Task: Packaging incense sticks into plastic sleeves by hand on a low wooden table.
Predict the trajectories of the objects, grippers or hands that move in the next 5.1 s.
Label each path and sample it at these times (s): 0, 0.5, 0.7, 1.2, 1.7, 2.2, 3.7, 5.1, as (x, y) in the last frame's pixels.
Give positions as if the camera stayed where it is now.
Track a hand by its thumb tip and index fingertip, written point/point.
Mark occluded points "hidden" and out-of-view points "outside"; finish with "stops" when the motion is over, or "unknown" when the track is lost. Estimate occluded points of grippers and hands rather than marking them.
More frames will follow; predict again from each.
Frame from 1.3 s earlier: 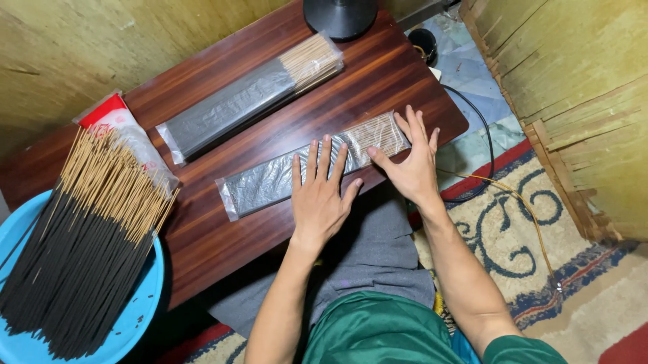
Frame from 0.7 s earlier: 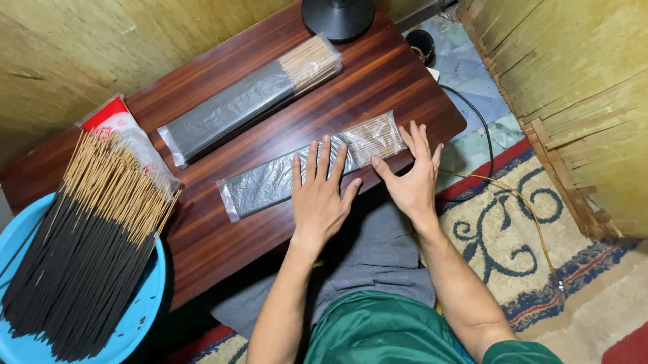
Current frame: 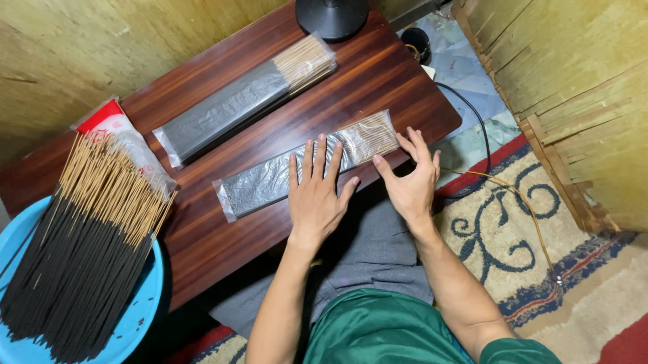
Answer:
left hand: (358, 179)/(339, 144) (359, 177)/(339, 143) (360, 178)/(339, 143) (360, 179)/(340, 143) (349, 190)/(326, 147) (311, 206)/(276, 169) (63, 345)/(62, 345) (211, 217)/(207, 213)
right hand: (372, 157)/(407, 125) (374, 156)/(410, 127) (376, 155)/(419, 122) (374, 157)/(412, 128) (337, 169)/(347, 137) (301, 198)/(305, 157) (105, 264)/(97, 264) (210, 209)/(209, 203)

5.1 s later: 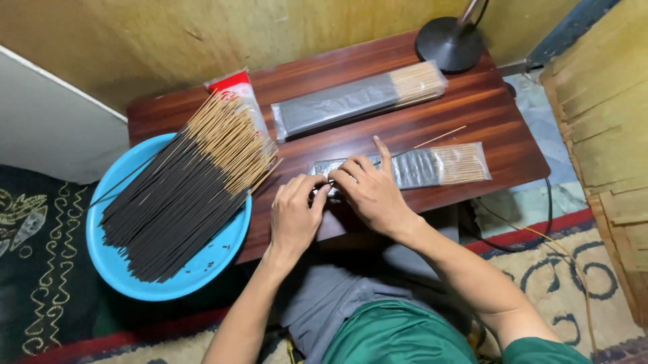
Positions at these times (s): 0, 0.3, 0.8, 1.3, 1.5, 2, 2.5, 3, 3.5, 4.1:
single black incense stick with bamboo end: (395, 155) (434, 160) (473, 166) (557, 166) (565, 173) (570, 170) (565, 164) (543, 149) (534, 146) (518, 145)
left hand: (330, 187)/(328, 183) (354, 182)/(352, 176) (404, 176)/(399, 158) (429, 190)/(412, 155) (431, 192)/(414, 154) stops
right hand: (332, 180)/(333, 175) (384, 174)/(383, 167) (422, 172)/(420, 164) (505, 153)/(500, 147) (516, 158)/(514, 151) (511, 163)/(509, 156) (506, 156)/(504, 150) (491, 149)/(489, 144) (508, 150)/(509, 138) (496, 147)/(496, 144)

